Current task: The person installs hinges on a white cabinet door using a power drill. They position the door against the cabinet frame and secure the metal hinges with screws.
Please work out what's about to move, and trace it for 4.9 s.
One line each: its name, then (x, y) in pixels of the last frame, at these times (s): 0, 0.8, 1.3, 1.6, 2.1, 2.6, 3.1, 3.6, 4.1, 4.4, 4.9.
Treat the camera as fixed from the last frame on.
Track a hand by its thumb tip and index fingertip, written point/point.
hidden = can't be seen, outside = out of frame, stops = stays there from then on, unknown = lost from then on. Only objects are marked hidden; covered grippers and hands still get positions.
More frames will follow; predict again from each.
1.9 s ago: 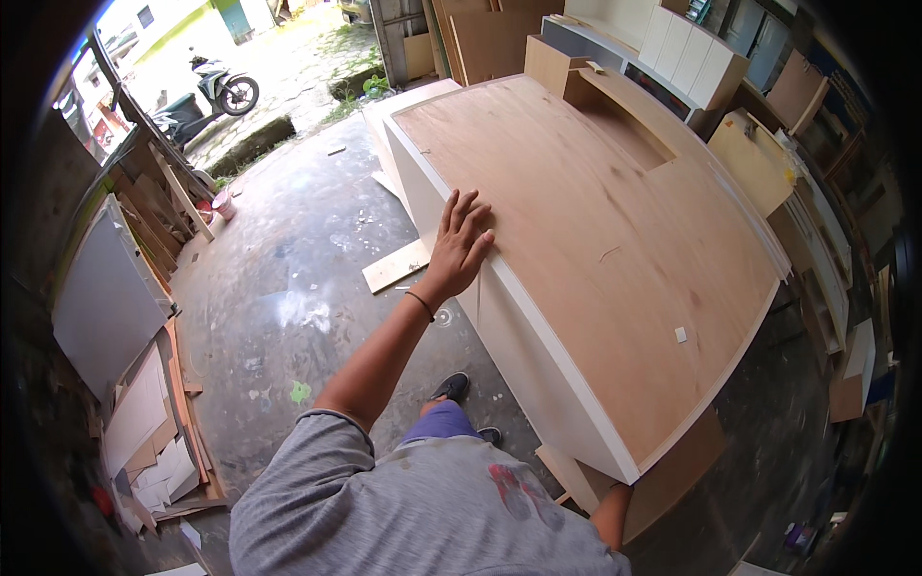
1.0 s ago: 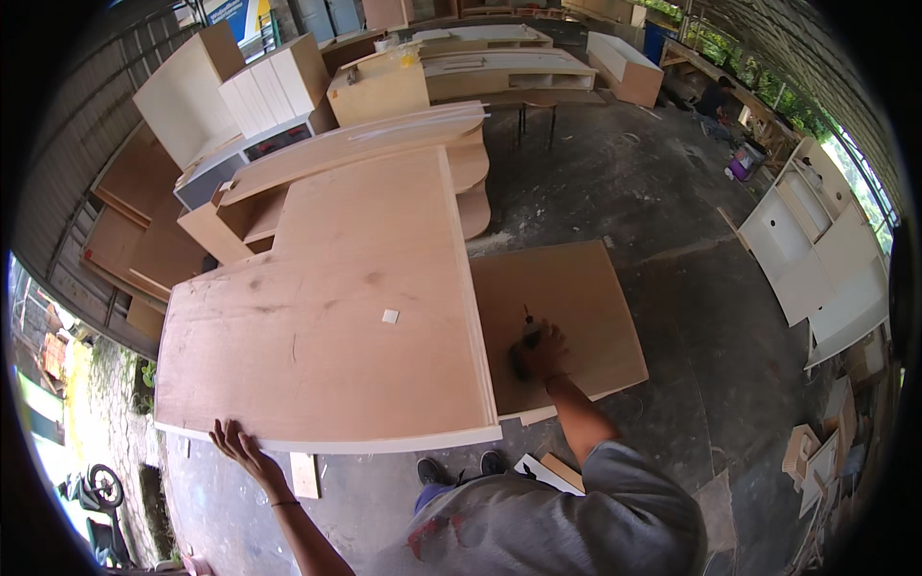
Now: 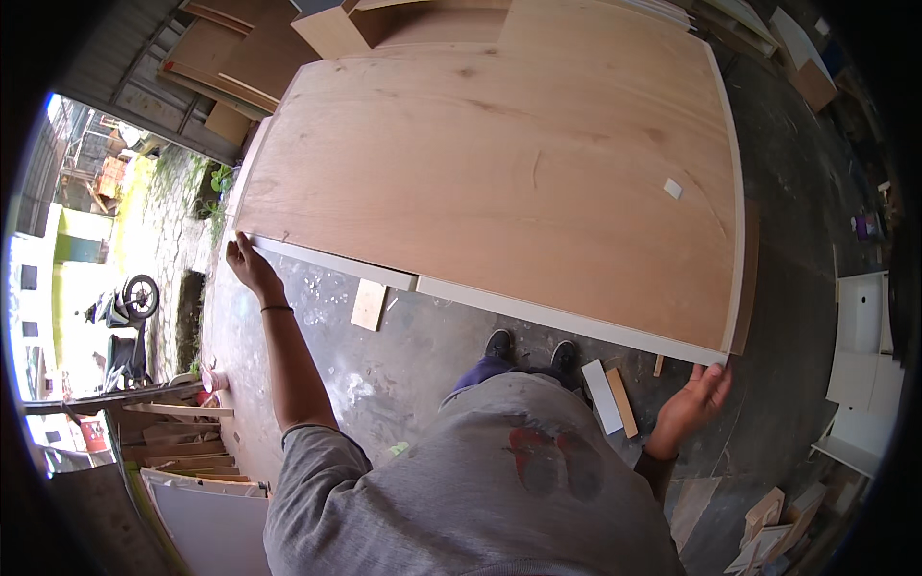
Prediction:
left hand: (238, 234)/(231, 240) (249, 230)/(248, 227) (246, 227)/(249, 222) (232, 240)/(243, 217) (233, 234)/(247, 212) (235, 231)/(248, 212) (239, 232)/(253, 211) (247, 238)/(259, 216) stops
right hand: (714, 367)/(717, 348) (746, 354)/(744, 339) (754, 354)/(751, 319) (754, 362)/(754, 316) (753, 362)/(750, 313) (753, 359)/(749, 310) (754, 355)/(750, 307) (757, 351)/(751, 306) (714, 346)/(721, 329) (705, 349)/(708, 337) (720, 347)/(724, 335)

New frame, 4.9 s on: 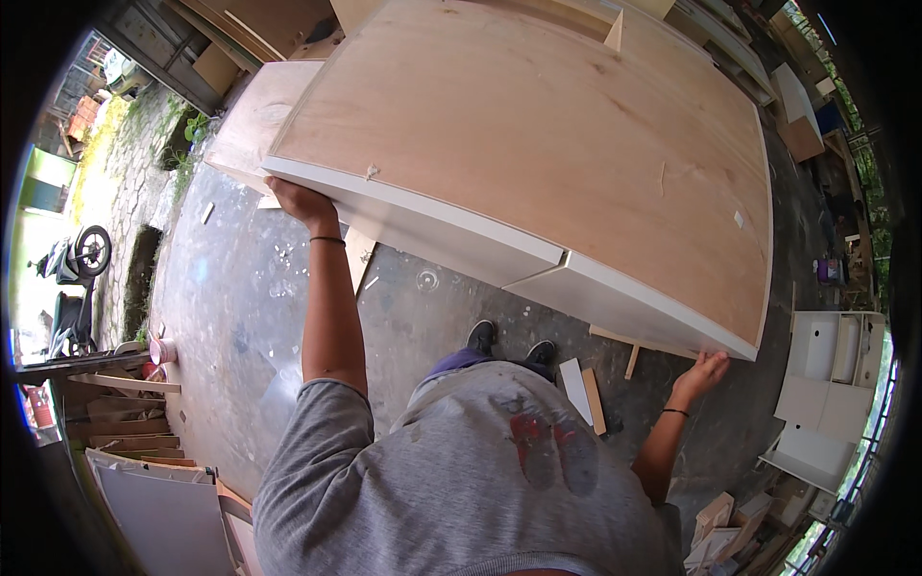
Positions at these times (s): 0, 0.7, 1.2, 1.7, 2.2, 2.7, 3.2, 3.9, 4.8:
black cordless drill: hidden hidden (718, 291) (718, 291) (718, 291) (718, 291) (706, 294) (625, 401) (368, 244)
white cabinet door: (418, 230) (418, 230) (418, 230) (418, 230) (418, 230) (418, 230) (382, 215) (384, 306) (316, 308)
left hand: (271, 176)/(282, 155) (262, 178)/(271, 162) (264, 165)/(275, 156) (337, 189)/(321, 172) (420, 225)/(399, 199) (435, 243)/(417, 221) (455, 247)/(408, 225) (432, 378)/(401, 339) (345, 410)/(329, 403)
right hand: (726, 353)/(723, 344) (711, 349)/(715, 341) (694, 342)/(701, 340) (660, 349)/(676, 341) (620, 349)/(630, 338) (647, 308)/(667, 301) (653, 304)/(666, 295) (617, 391)/(629, 381) (406, 223)/(410, 218)

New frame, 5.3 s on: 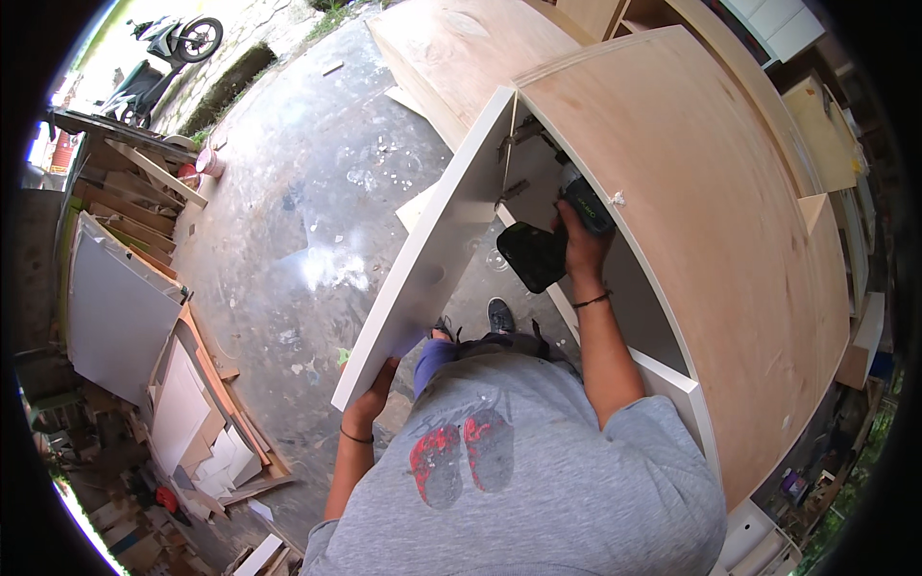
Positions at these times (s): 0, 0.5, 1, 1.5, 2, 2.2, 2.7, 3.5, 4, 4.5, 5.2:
black cordless drill: (562, 230) (561, 230) (561, 224) (560, 227) (554, 231) (552, 231) (567, 218) (573, 214) (567, 215) stops
left hand: (393, 357)/(387, 347) (395, 362)/(390, 353) (400, 366)/(395, 361) (407, 369)/(401, 364) (412, 372)/(406, 364) stops

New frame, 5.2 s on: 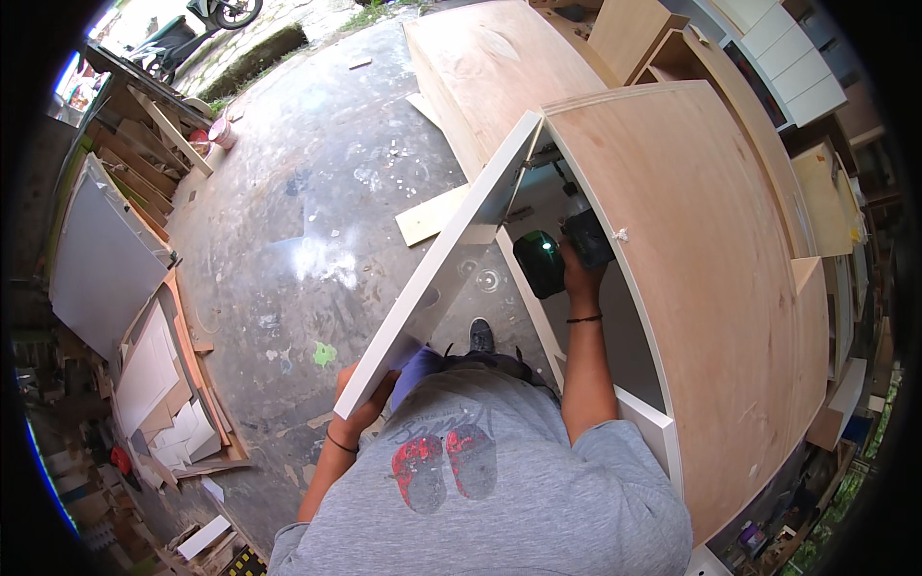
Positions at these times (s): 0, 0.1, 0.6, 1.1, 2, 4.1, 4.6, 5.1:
black cordless drill: (566, 249) (567, 249) (566, 248) (567, 248) (518, 289) (501, 282) stops
white cabinet door: (439, 264) (440, 263) (441, 263) (436, 265) (427, 267) (393, 243) stops
right hand: (560, 240)/(567, 225) (561, 240)/(567, 225) (562, 241)/(567, 225) (564, 240)/(568, 225) (528, 270)/(528, 262) (516, 264)/(514, 261) stops

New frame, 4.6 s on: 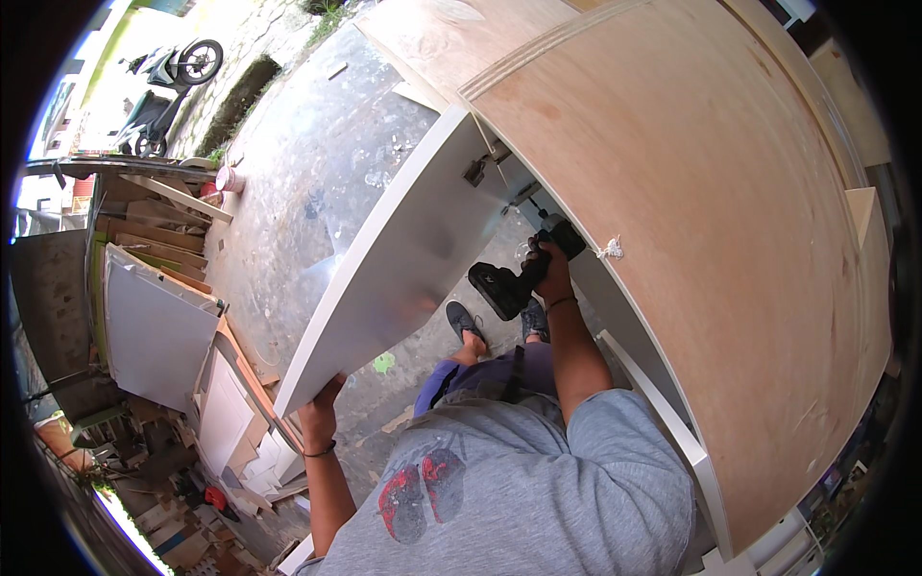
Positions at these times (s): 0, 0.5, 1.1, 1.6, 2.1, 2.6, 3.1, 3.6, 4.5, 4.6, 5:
black cordless drill: (530, 268) (532, 270) (531, 263) (550, 294) (591, 383) hidden hidden hidden hidden hidden hidden
white cabinet door: (401, 261) (402, 263) (402, 259) (418, 259) (505, 301) (573, 286) (582, 272) (578, 278) stops
left hand: (340, 376)/(330, 363) (338, 375)/(328, 362) (355, 386)/(346, 374) (383, 396)/(373, 379) (544, 454)/(531, 443) (656, 405)/(690, 383) (677, 387)/(708, 366) (684, 394)/(704, 378) (675, 370)/(702, 356) (669, 342)/(698, 320) (459, 70)/(493, 95)
right hand: (541, 246)/(539, 242) (543, 247)/(540, 242) (540, 241)/(538, 236) (555, 268)/(552, 262) (578, 394)/(591, 378) unknown

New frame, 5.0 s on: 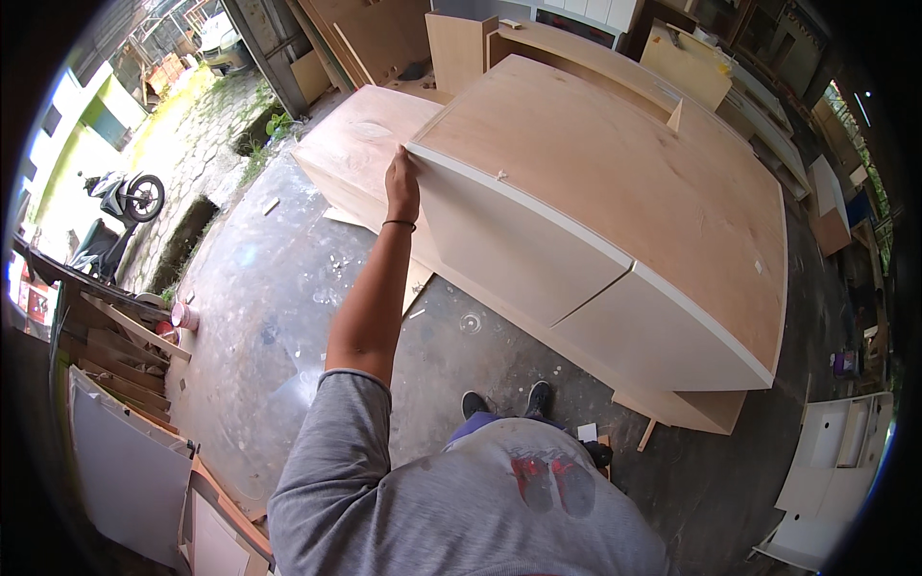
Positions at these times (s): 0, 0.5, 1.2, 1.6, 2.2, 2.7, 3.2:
left hand: (396, 148)/(417, 162) (398, 177)/(419, 181) (430, 240)/(443, 252) (455, 277)/(465, 288) (457, 274)/(462, 288) (431, 239)/(447, 238) (396, 175)/(398, 161)

